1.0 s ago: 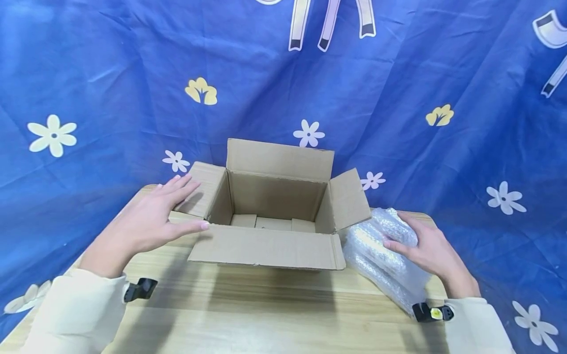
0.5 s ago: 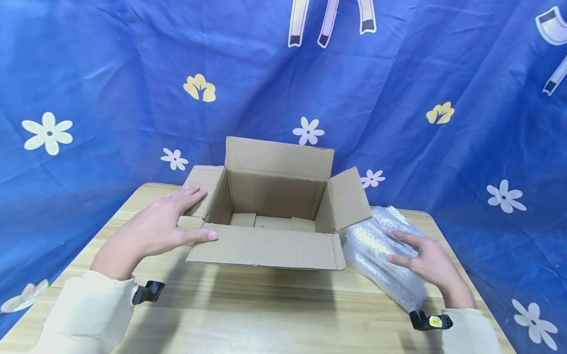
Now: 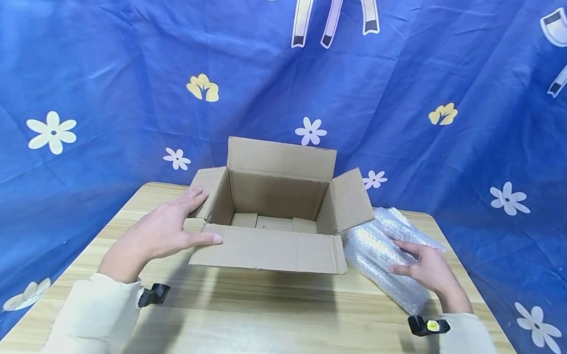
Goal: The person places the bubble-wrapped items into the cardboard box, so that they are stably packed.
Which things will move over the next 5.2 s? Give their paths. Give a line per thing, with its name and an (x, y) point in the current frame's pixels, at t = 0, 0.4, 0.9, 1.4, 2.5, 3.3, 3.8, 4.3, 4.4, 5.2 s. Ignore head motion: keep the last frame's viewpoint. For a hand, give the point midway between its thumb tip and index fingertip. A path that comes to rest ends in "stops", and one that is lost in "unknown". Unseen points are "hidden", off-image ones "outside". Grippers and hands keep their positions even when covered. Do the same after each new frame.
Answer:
bubble-wrapped bundle: (379, 247) (380, 248) (381, 248) (390, 244) (418, 196) (363, 166) (324, 162) (298, 171) (295, 173) (276, 190)
right hand: (377, 254) (375, 259) (376, 259) (384, 250) (416, 206) (361, 172) (323, 166) (296, 174) (292, 175) (268, 190)

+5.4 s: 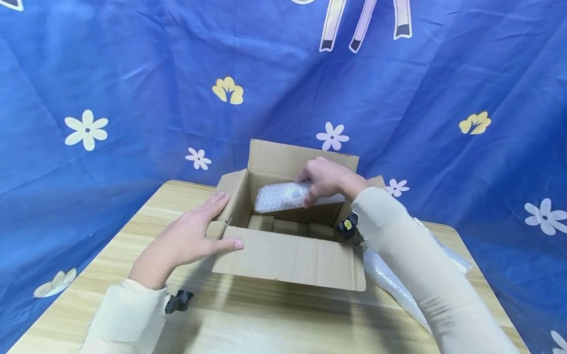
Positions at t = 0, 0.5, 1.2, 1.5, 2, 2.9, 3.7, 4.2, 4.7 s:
bubble-wrapped bundle: (292, 197) (287, 208) (289, 218) (289, 219) (289, 225) stops
right hand: (284, 195) (276, 206) (279, 219) (279, 221) (279, 206) (346, 201) (400, 230) (398, 255) (392, 275)

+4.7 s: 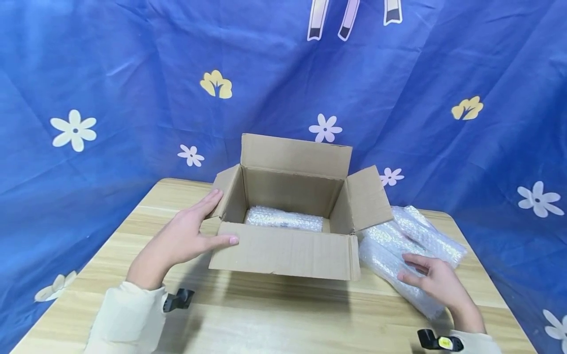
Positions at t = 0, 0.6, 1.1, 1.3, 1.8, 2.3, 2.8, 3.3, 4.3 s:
long bubble-wrapped bundle: (401, 276) (400, 280) (400, 278) (402, 271) (419, 258) (438, 225) (434, 196) (390, 171) (311, 174)
right hand: (387, 267) (386, 280) (388, 280) (392, 276) (411, 256) (434, 230) (432, 203) (389, 174) (310, 173)

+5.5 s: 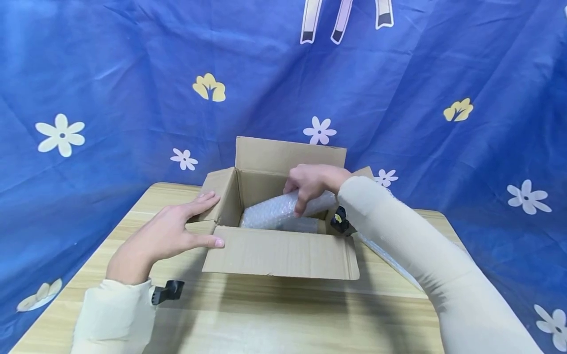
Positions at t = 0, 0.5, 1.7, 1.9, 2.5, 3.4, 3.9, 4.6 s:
right hand: (278, 211) (280, 222) (322, 187) (340, 185) (381, 191) (407, 221) (408, 232) (408, 238)

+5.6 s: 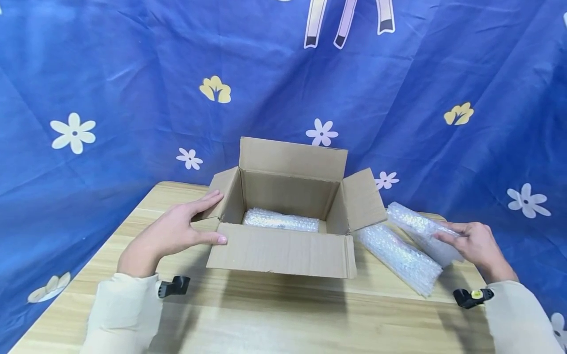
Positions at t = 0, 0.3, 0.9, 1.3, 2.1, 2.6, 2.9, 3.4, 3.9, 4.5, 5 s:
flat bubble-wrapped bundle: (423, 229) (431, 221) (441, 203) (428, 191) (359, 171) (322, 171) (308, 178) (295, 183) (284, 195) (285, 208) (297, 211)
right hand: (423, 231) (432, 222) (445, 202) (435, 187) (361, 165) (321, 164) (302, 171) (288, 176) (273, 187) (274, 199) (280, 196)

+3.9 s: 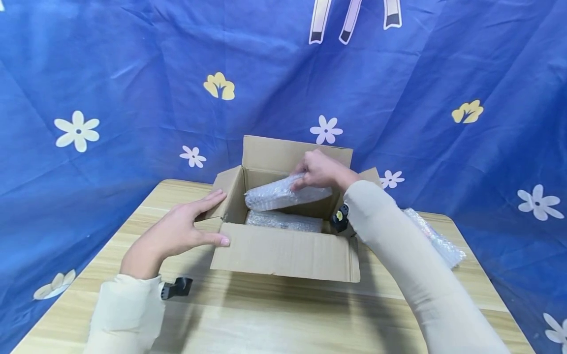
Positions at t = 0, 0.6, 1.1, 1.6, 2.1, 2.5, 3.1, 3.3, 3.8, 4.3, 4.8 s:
flat bubble-wrapped bundle: (288, 194) (289, 207) (301, 209) stops
right hand: (277, 186) (277, 197) (284, 195) (311, 177) (345, 176) (380, 183) (409, 219) (411, 228) (410, 247) (405, 255) (401, 269)

